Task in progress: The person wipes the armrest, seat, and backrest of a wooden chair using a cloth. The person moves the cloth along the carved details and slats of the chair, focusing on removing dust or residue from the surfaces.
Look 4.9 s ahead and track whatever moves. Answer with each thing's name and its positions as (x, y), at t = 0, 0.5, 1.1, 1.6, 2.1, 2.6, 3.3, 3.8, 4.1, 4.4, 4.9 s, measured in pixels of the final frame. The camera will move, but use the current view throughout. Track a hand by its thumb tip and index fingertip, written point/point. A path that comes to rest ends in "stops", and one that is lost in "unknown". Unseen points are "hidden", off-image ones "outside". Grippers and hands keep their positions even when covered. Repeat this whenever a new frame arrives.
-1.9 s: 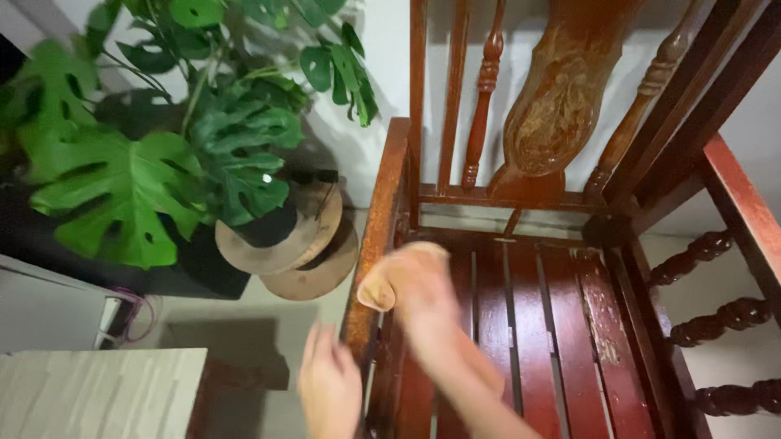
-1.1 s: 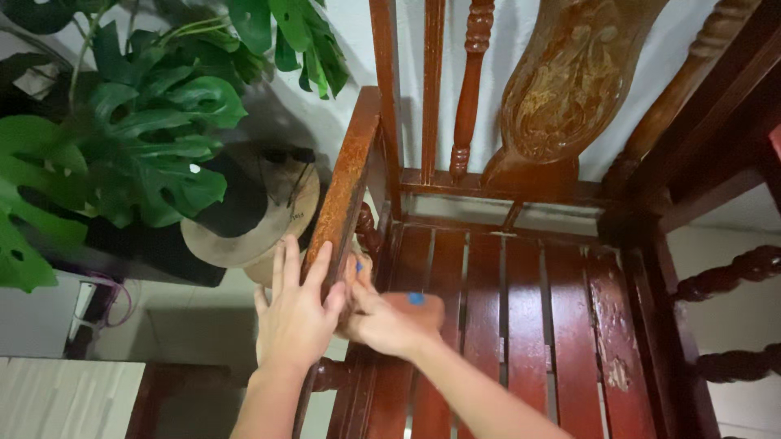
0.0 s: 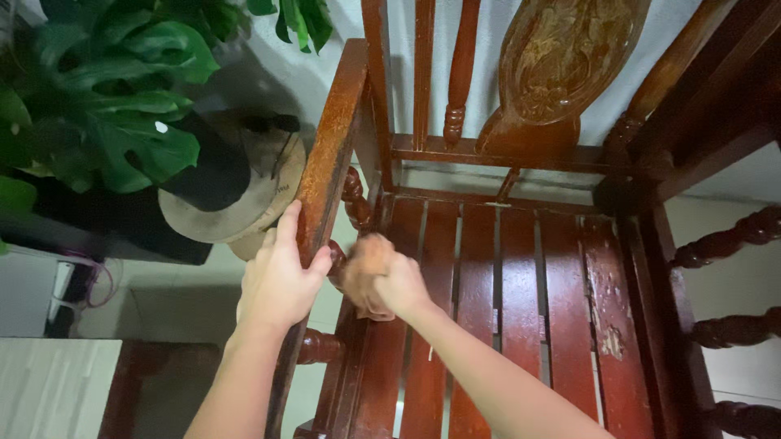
orange cloth with blue tag: (366, 273) (352, 261) (373, 249) (394, 280) (380, 265) (383, 271) (372, 271) (380, 271) (382, 272) (394, 282) (392, 283)
right hand: (379, 277)/(370, 265) (325, 281)/(333, 250) (358, 280)/(344, 247) (407, 292)/(389, 282) (350, 288)/(349, 263) (351, 298)/(361, 248) (362, 294)/(364, 260) (339, 299)/(357, 234) (323, 285)/(350, 247) (325, 277)/(341, 256) (327, 284)/(341, 260)

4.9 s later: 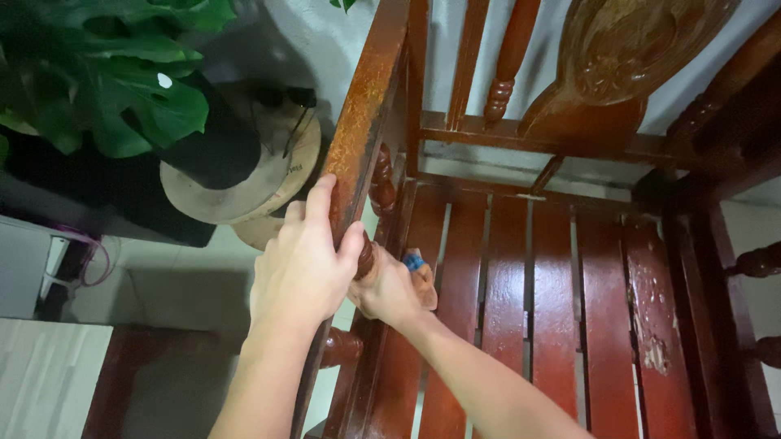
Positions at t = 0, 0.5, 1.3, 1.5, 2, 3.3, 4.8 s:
orange cloth with blue tag: (417, 280) (416, 285) (405, 298) (400, 298) (424, 317) (403, 295) (416, 271)
left hand: (356, 228)/(324, 174) (358, 230)/(325, 174) (354, 229)/(322, 176) (356, 227)/(323, 173) (348, 230)/(321, 172) (351, 237)/(338, 177) (347, 239)/(342, 179)
right hand: (344, 279)/(360, 252) (338, 290)/(362, 242) (389, 326)/(371, 296) (360, 341)/(345, 309) (411, 319)/(404, 293) (395, 311)/(378, 269) (361, 186)/(367, 145)

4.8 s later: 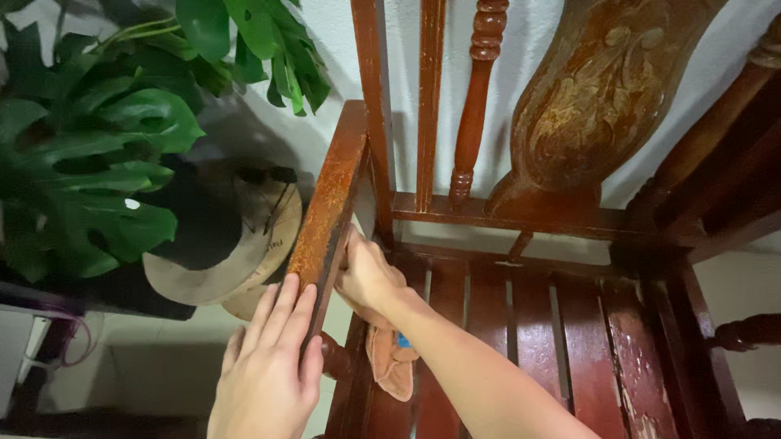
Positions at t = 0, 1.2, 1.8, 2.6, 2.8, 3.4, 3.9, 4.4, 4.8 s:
orange cloth with blue tag: (390, 351) (390, 348) (390, 351) (389, 354) (387, 345) (388, 349) (395, 328) (394, 338) (395, 324)
left hand: (315, 340)/(310, 279) (318, 339)/(311, 278) (320, 334)/(312, 277) (319, 342)/(312, 282) (320, 339)/(313, 279) (320, 335)/(314, 276) (322, 341)/(313, 281) (320, 341)/(312, 282) (322, 345)/(316, 294)
right hand: (334, 269)/(339, 228) (336, 273)/(335, 236) (341, 278)/(354, 234) (351, 298)/(361, 259) (340, 289)/(348, 264) (375, 316)/(373, 303) (376, 299)/(378, 277) (383, 287)/(382, 277) (385, 273)/(383, 246)

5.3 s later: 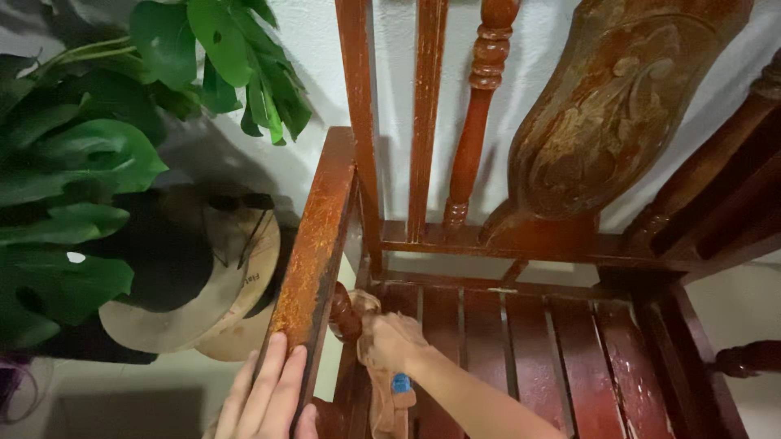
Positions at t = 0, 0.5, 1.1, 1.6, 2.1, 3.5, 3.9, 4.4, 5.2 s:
orange cloth with blue tag: (386, 380) (387, 379) (456, 332) (329, 260) (333, 182) (279, 207) (300, 288) (340, 324) (371, 232)
left hand: (304, 405)/(298, 349) (302, 404)/(288, 359) (291, 420)/(283, 398) (303, 399)/(295, 379) (301, 400)/(292, 381) (293, 435)/(258, 359) (294, 427)/(260, 368) (294, 426)/(264, 375) (277, 438)/(269, 351)
right hand: (375, 345)/(372, 331) (379, 349)/(383, 347) (502, 283)/(456, 247) (227, 346)/(217, 287) (307, 181)/(296, 134) (278, 269)/(219, 243) (298, 320)/(257, 296) (363, 346)/(324, 340) (362, 223)/(351, 191)

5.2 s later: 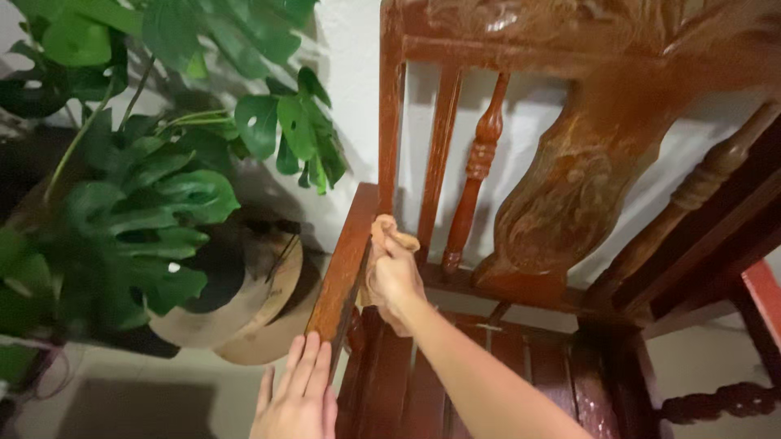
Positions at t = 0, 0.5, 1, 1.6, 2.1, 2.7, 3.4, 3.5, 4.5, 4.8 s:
orange cloth with blue tag: (390, 262) (390, 270) (392, 261) (422, 281) outside (636, 3) (628, 79) (616, 78) (491, 67) (505, 15)
left hand: (327, 393)/(325, 339) (336, 390)/(331, 339) (339, 390)/(332, 339) (319, 404)/(314, 352) (311, 390)/(312, 336) (310, 363)/(312, 316) (353, 190)/(332, 139) (410, 94)/(383, 32) outside outside
right hand: (385, 255)/(378, 231) (386, 247)/(381, 231) (389, 244)/(384, 217) (454, 247)/(443, 244) outside outside (532, 12)/(537, 5) (470, 23)/outside (694, 98)/(714, 15) (670, 109)/(696, 22)

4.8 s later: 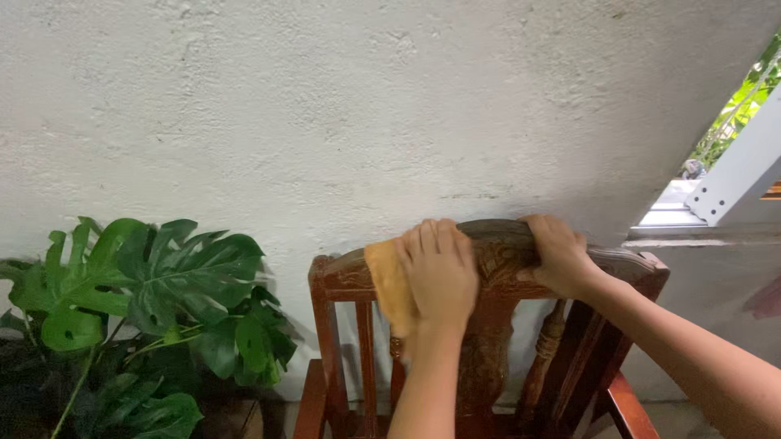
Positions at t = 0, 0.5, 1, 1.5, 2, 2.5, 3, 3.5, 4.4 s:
orange cloth with blue tag: (395, 283) (379, 310) (379, 285) (383, 307) (365, 336) (240, 266) (313, 297) (329, 318) (366, 287)
left hand: (456, 239)/(445, 227) (372, 261)/(361, 240) (386, 234)/(382, 242) (362, 263)/(381, 234) (342, 259)/(349, 247) (265, 234)/(283, 241) (318, 247)/(325, 249) (311, 256)/(316, 252) (427, 239)/(424, 231)

